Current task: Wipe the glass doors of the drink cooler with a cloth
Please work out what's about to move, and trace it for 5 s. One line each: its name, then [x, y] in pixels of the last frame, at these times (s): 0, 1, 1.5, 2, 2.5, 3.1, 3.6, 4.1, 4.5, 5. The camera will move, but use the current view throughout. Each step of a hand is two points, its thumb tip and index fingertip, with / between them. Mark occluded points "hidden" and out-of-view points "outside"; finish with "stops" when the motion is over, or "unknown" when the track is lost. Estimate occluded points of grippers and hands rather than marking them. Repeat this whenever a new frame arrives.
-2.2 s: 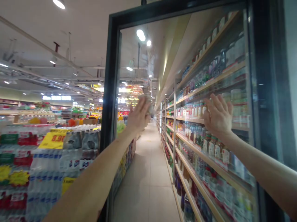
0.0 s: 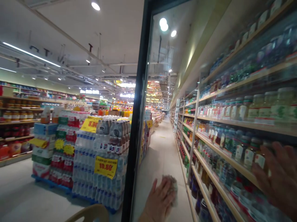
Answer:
crumpled whitish cleaning cloth: [170, 186] [210, 115] [211, 103] [247, 131] outside [214, 175] [207, 174] [211, 190] [209, 190] outside
left hand: [164, 191]/[168, 180] [188, 132]/[182, 115] [185, 130]/[181, 115] [184, 135]/[181, 121] [181, 156]/[183, 143] [180, 158]/[181, 146] [172, 162]/[176, 151] [158, 177]/[163, 169] [158, 176]/[162, 169] [150, 201]/[152, 193]
right hand: [252, 164]/[265, 144] [206, 126]/[208, 110] [230, 112]/[225, 100] [266, 136]/[267, 119] [276, 182]/[292, 168] [227, 193]/[226, 178] [225, 197]/[225, 181] [215, 209]/[214, 193] [220, 211]/[219, 196] outside

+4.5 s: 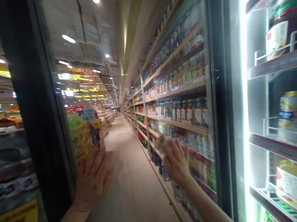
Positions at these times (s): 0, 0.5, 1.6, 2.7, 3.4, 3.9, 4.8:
crumpled whitish cleaning cloth: [164, 144] [205, 139] outside [211, 184] [194, 190] [219, 203] outside
left hand: [111, 167]/[111, 154] [107, 207]/[105, 195] [90, 208]/[84, 198] outside outside outside outside
right hand: [174, 154]/[170, 143] [194, 153]/[197, 142] outside [199, 194]/[202, 183] [188, 205]/[190, 191] [201, 210]/[210, 200] outside

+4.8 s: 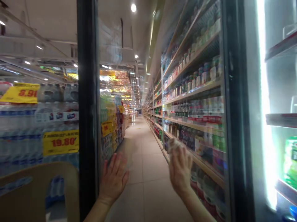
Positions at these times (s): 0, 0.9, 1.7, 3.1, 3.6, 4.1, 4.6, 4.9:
crumpled whitish cleaning cloth: [175, 148] [145, 182] [109, 219] [127, 129] [153, 140] [192, 151] [203, 136] [207, 138]
left hand: [128, 170]/[126, 158] [121, 173]/[124, 161] [99, 200]/[103, 183] [133, 156]/[138, 146] [150, 154]/[156, 146] [185, 151]/[193, 145] [199, 144]/[205, 137] [201, 136]/[207, 130]
right hand: [175, 162]/[176, 151] [162, 182]/[152, 176] [119, 210]/[107, 207] [173, 154]/[171, 142] [192, 145]/[194, 134] [204, 138]/[204, 128] [215, 136]/[219, 124] [216, 137]/[220, 124]

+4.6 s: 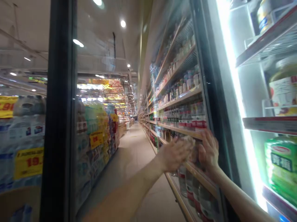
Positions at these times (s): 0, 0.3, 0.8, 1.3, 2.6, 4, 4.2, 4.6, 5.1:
crumpled whitish cleaning cloth: [187, 146] [190, 147] [160, 119] [113, 122] [108, 167] [101, 148] [137, 177] [99, 147] [124, 177]
left hand: [183, 155]/[189, 146] [184, 146]/[190, 138] [166, 135]/[169, 123] [128, 132]/[123, 120] [111, 182]/[110, 169] [116, 171]/[120, 160] [127, 184]/[134, 174] [112, 167]/[114, 155] [115, 186]/[122, 174]
right hand: [200, 144]/[202, 132] [201, 145]/[202, 132] [200, 144]/[201, 131] [198, 143]/[201, 132] [164, 148]/[162, 135] [150, 152]/[147, 142] stops

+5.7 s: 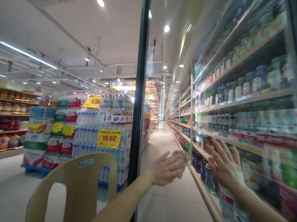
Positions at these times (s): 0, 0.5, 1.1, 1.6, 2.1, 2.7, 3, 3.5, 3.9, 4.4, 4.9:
crumpled whitish cleaning cloth: [180, 159] [167, 134] [164, 125] [189, 172] [172, 153] [164, 133] [166, 132] [186, 141] [191, 144] [239, 141] [199, 155]
left hand: [171, 162]/[177, 153] [171, 152]/[175, 143] [175, 144]/[178, 133] [180, 176]/[189, 171] [171, 170]/[179, 164] [169, 155]/[175, 146] [173, 152]/[178, 142] [186, 155]/[193, 146] [182, 155]/[181, 138] [170, 149]/[168, 136] [170, 149]/[169, 136]
right hand: [207, 156]/[205, 144] [208, 156]/[205, 144] [209, 156]/[206, 144] [211, 156]/[207, 145] [211, 156]/[207, 146] [211, 156]/[208, 147] [211, 156]/[207, 146] [214, 156]/[210, 145] [188, 156]/[188, 140] [216, 148]/[220, 135] [208, 165]/[205, 152]

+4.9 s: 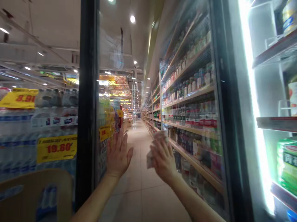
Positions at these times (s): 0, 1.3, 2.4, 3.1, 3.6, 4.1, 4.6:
crumpled whitish cleaning cloth: [157, 146] [171, 172] [170, 113] [175, 92] [122, 100] [155, 113] [199, 120]
left hand: [131, 147]/[127, 134] [137, 156]/[134, 144] [123, 136]/[113, 123] [120, 137]/[114, 125] [97, 134]/[93, 120] [116, 131]/[111, 116] [125, 130]/[119, 116]
right hand: [165, 153]/[161, 143] [181, 179]/[175, 167] [168, 125]/[168, 112] [158, 104]/[161, 92] [118, 113]/[116, 99] [156, 122]/[152, 110] [192, 128]/[193, 116]

